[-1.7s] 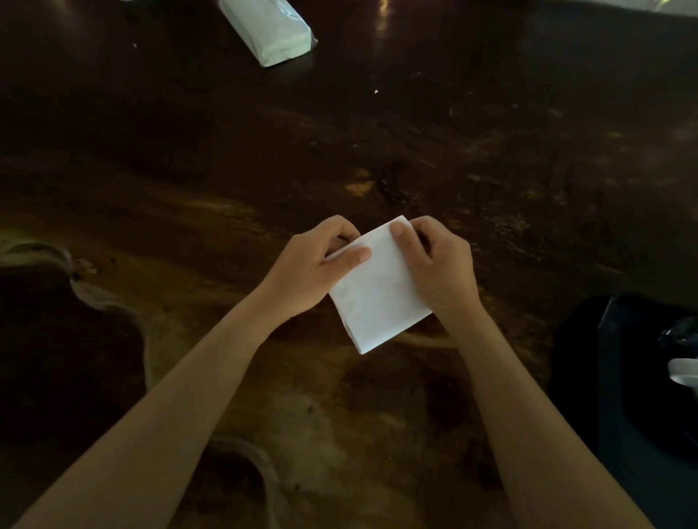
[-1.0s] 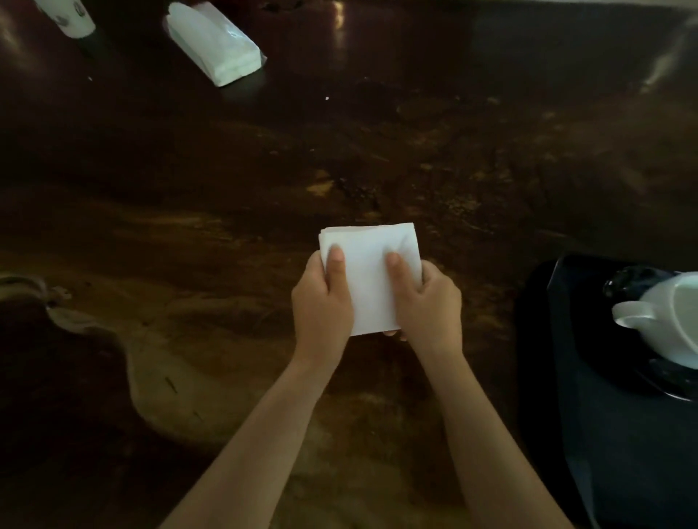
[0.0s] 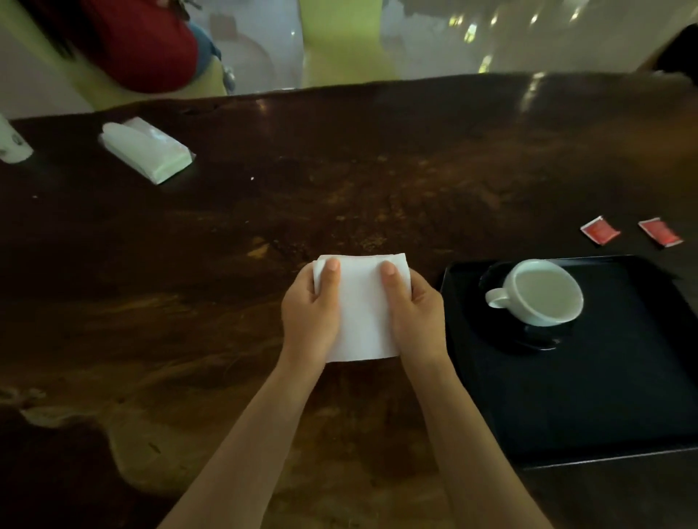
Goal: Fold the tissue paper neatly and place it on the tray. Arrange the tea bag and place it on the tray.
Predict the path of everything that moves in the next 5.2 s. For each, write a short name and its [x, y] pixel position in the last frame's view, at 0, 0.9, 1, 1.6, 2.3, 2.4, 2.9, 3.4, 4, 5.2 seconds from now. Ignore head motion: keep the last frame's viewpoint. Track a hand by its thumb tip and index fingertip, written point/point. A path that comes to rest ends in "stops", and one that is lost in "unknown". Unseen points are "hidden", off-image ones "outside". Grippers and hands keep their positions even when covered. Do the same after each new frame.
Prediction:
folded white tissue: [361, 308] [470, 316] [512, 322] outside [640, 308] stops
red tea bag packet: [600, 230] [600, 230] [600, 230] [600, 230] [600, 230] [600, 230] [600, 230] [600, 230] [600, 227] [645, 224]
red tea bag packet: [660, 231] [660, 231] [660, 231] [660, 231] [660, 231] [660, 231] [660, 231] [660, 231] [660, 231] [689, 235]
left hand: [335, 253]/[337, 263] [439, 242]/[434, 254] [488, 273]/[471, 281] outside/[675, 324] [634, 332]/[594, 305] [627, 327]/[599, 302] [619, 328]/[592, 303] [650, 240]/[648, 226] [607, 234]/[594, 215] [648, 217]/[642, 208]
right hand: [386, 262]/[372, 275] [526, 258]/[502, 260] [579, 268]/[547, 278] outside [676, 320]/[676, 300] [665, 317]/[665, 298] [660, 321]/[663, 301] outside outside outside

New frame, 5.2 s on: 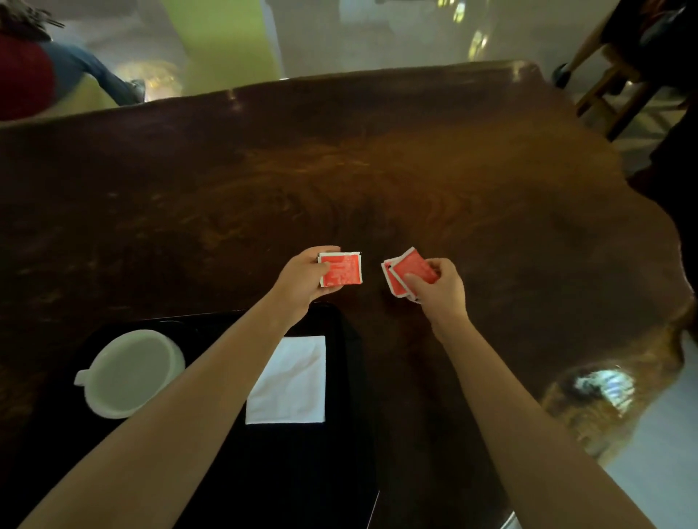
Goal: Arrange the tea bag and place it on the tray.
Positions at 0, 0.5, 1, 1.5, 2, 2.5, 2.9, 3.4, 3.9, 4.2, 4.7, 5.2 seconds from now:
red tea bag packet: [340, 268] [314, 327] [233, 379] [159, 425] [160, 476] [166, 489] [193, 488] [216, 495] [220, 495] [219, 499] [237, 491] [237, 489]
red tea bag packet: [396, 279] [330, 310] [240, 352] [136, 446] [130, 480] [140, 498] [167, 492] [192, 498] [201, 497] [198, 498] [208, 493] [207, 491]
red tea bag packet: [414, 269] [362, 301] [276, 349] [144, 452] [134, 497] [137, 513] [157, 486] [180, 493] [185, 493] stops
left hand: [328, 263]/[337, 250] [312, 322]/[321, 308] [204, 376]/[218, 348] [124, 426]/[144, 393] [121, 481]/[152, 442] [131, 491]/[147, 462] [131, 490]/[152, 459] [163, 488]/[170, 459] [161, 491]/[158, 452] [185, 525]/[187, 454] [186, 521]/[191, 455] [196, 522]/[197, 443]
right hand: [408, 271]/[425, 257] [346, 299]/[360, 287] [242, 360]/[266, 332] [171, 419]/[158, 385] [151, 458]/[173, 429] [162, 473]/[177, 444] [195, 469]/[212, 444] [221, 479]/[240, 453] [223, 485]/[247, 467] [211, 491]/[244, 446] [219, 508]/[246, 451] [218, 510]/[242, 452]

